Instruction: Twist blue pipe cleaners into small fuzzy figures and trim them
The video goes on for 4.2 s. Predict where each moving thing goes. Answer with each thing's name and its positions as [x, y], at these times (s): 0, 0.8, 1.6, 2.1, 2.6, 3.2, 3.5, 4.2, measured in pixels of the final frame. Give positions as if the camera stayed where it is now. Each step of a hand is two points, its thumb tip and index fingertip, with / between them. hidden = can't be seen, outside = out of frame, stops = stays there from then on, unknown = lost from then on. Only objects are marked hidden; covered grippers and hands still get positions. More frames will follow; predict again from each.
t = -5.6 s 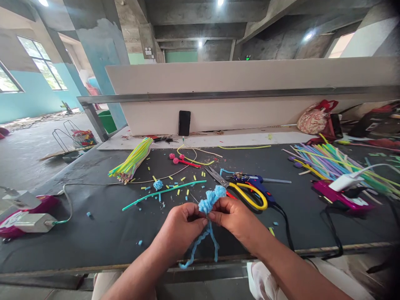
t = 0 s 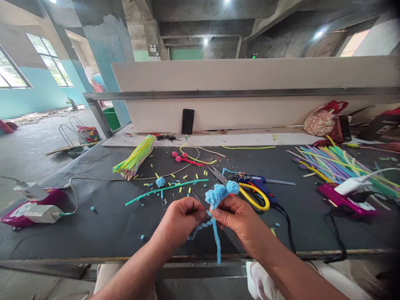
left hand: [209, 214]/[205, 218] [209, 213]/[209, 214] [204, 216]/[205, 218] [207, 218]/[203, 221] [209, 214]/[204, 221] [203, 217]/[202, 215] [207, 206]/[201, 216] [206, 212]/[197, 224]
right hand: [210, 210]/[212, 213] [210, 205]/[212, 210] [205, 209]/[209, 211] [208, 209]/[211, 213] [205, 211]/[208, 213] [204, 209]/[207, 213] [205, 207]/[205, 209] [207, 207]/[213, 213]

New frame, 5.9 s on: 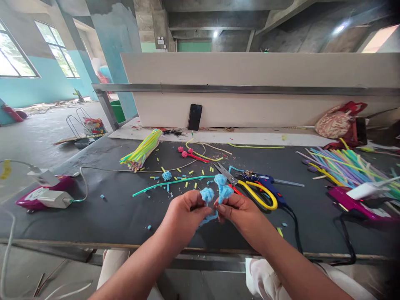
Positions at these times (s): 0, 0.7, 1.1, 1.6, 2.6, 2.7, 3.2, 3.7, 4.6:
right hand: [215, 204]/[217, 211] [214, 207]/[216, 214] [214, 207]/[215, 214] [215, 204]/[216, 204] [212, 205]/[212, 205] [211, 205]/[212, 208] [212, 201]/[216, 209] [214, 207]/[213, 207] [215, 202]/[216, 205]

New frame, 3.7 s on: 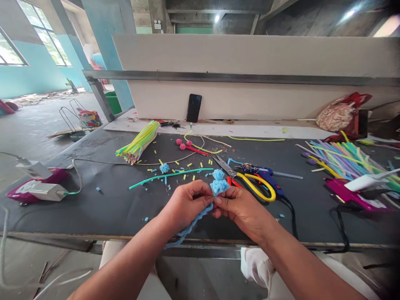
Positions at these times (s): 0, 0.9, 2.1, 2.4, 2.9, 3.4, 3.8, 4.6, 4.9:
blue pipe cleaner figure: [217, 188] [222, 183] [225, 184] [226, 185] [224, 190] [231, 197] [233, 198] [230, 193] [225, 191]
left hand: [215, 199]/[211, 200] [216, 197]/[213, 200] [209, 202]/[212, 208] [213, 204]/[215, 212] [217, 206]/[214, 211] [218, 209]/[218, 218] [222, 213]/[216, 219] [209, 204]/[214, 205] [211, 205]/[213, 210]
right hand: [214, 199]/[213, 199] [215, 194]/[216, 197] [216, 194]/[217, 196] [216, 195]/[218, 197] [216, 202]/[218, 206] [221, 210]/[225, 208] [226, 213]/[224, 201] [213, 196]/[215, 202] [214, 197]/[217, 204]

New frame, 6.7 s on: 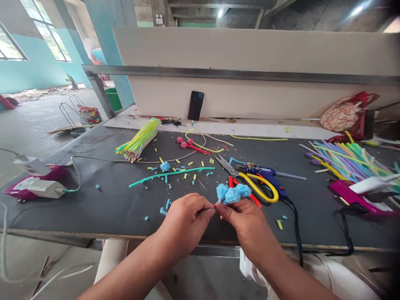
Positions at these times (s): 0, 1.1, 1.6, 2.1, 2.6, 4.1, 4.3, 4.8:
blue pipe cleaner figure: [230, 196] [229, 198] [214, 201] [210, 198] [205, 198] [200, 191] [202, 190] [230, 189]
left hand: [212, 210]/[213, 218] [212, 215]/[214, 224] [213, 208]/[216, 208] [214, 210]/[212, 216] [216, 212]/[208, 215] [208, 212]/[198, 221] [206, 206]/[201, 214] [217, 212]/[223, 215]
right hand: [214, 205]/[218, 213] [217, 209]/[219, 217] [214, 213]/[207, 216] [216, 212]/[211, 222] [217, 222]/[209, 225] [205, 228]/[207, 239] [206, 225]/[204, 222] [227, 200]/[228, 204]

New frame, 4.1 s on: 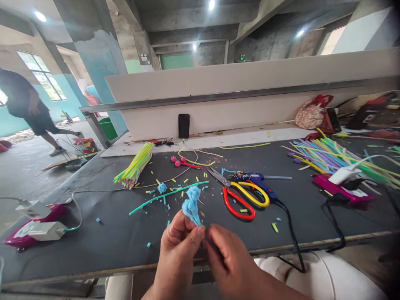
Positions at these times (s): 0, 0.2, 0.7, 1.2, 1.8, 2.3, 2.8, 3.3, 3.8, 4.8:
blue pipe cleaner figure: [193, 208] [195, 206] [218, 201] [231, 200] [227, 203] [224, 212] [214, 211] [223, 214] [214, 220] [205, 219]
left hand: [201, 226]/[194, 237] [200, 221]/[196, 230] [211, 225]/[216, 227] [210, 223]/[213, 222] [212, 222]/[213, 233] [216, 232]/[212, 244] [210, 238]/[211, 251] [212, 239]/[209, 259] [213, 248]/[216, 265] [210, 250]/[210, 271]
right hand: [201, 242]/[205, 254] [202, 239]/[201, 237] [215, 212]/[217, 215] [219, 205]/[219, 211] [214, 213]/[223, 225] [216, 228]/[217, 234] [212, 230]/[212, 232] [210, 225]/[215, 236] [211, 235]/[210, 241] [204, 230]/[209, 241]

